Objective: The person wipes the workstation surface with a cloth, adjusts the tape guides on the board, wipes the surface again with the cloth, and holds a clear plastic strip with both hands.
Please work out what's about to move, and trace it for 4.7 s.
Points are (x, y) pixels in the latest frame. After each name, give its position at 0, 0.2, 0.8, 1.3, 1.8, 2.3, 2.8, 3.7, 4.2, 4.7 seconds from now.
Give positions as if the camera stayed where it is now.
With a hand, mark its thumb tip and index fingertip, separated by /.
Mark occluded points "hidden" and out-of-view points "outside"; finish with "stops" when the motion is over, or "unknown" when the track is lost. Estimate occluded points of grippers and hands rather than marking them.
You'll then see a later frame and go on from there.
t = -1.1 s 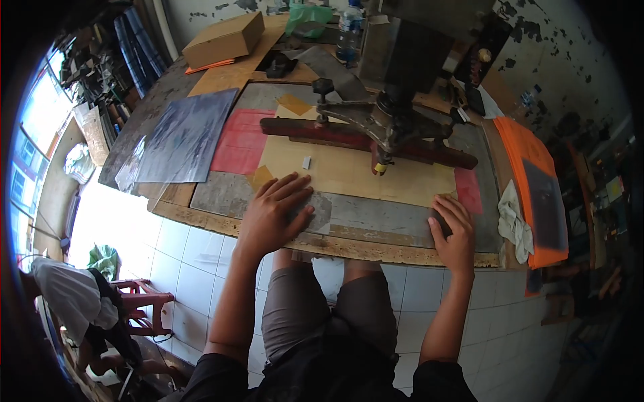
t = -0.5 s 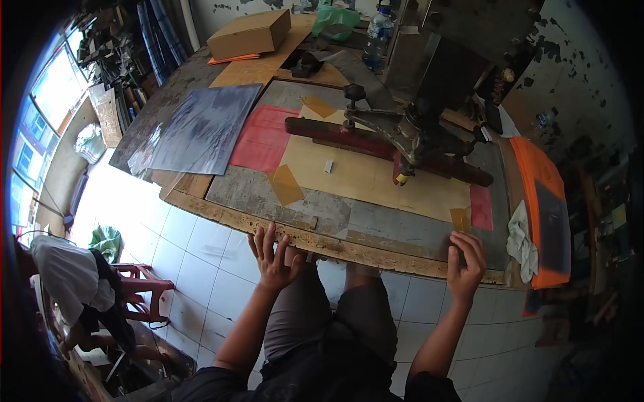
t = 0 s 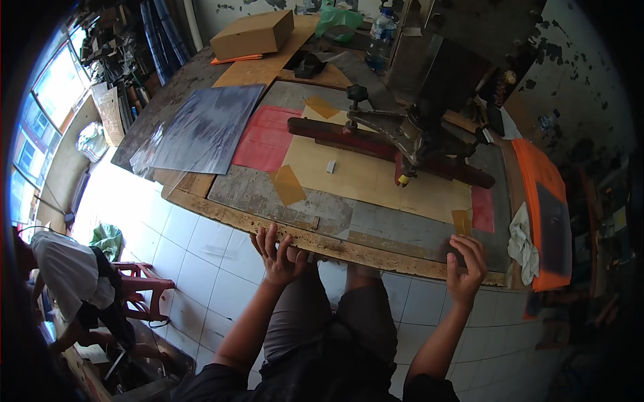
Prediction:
clear plastic sheet: (376, 210) (376, 210) (376, 210) (376, 210) (376, 210) (376, 210) (367, 212) (330, 185) (364, 89) (364, 88)
left hand: (303, 250)/(288, 235) (304, 249)/(288, 236) (306, 250)/(288, 237) (299, 260)/(283, 238) (350, 286)/(358, 281) (324, 292)/(333, 283) (296, 302)/(303, 287) (181, 155)/(205, 97) (82, 108)/(119, 97) (124, 107)/(156, 94)
right hand: (451, 253)/(454, 243) (445, 256)/(451, 244) (393, 277)/(397, 266) (398, 275)/(397, 264) (407, 271)/(402, 259) (398, 265)/(407, 243) (401, 234)/(406, 219) (473, 235)/(456, 194) (603, 201)/(590, 165) (579, 195)/(566, 151)

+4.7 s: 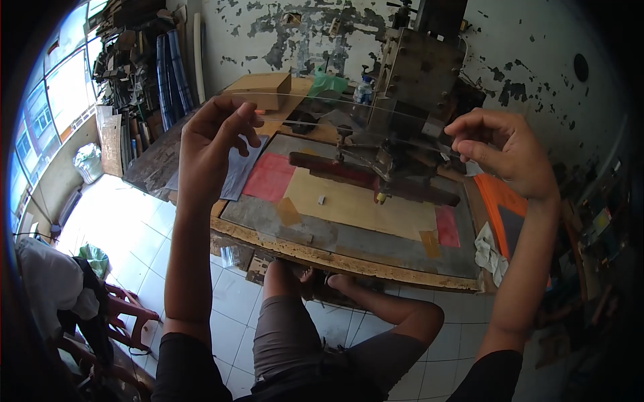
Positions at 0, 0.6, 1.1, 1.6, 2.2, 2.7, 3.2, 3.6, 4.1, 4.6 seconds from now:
clear plastic sheet: (350, 121) (355, 118) (366, 119) (367, 124) (367, 120) (368, 122) (372, 150) (391, 139) (457, 162) (532, 234)
left hand: (246, 108)/(250, 110) (252, 111)/(260, 111) (255, 110)/(261, 110) (251, 116)/(256, 109) (250, 106)/(260, 102) (252, 107)/(261, 102) (302, 116)/(314, 111) (323, 130)/(331, 118) (281, 182)/(282, 181) (270, 216)/(270, 212)
right hand: (458, 149)/(449, 134) (463, 145)/(456, 125) (470, 148)/(472, 113) (469, 149)/(475, 141) (477, 137)/(475, 123) (475, 144)/(468, 134) (440, 167)/(438, 159) (461, 163)/(457, 158) (520, 169)/(517, 168) (550, 241)/(547, 243)

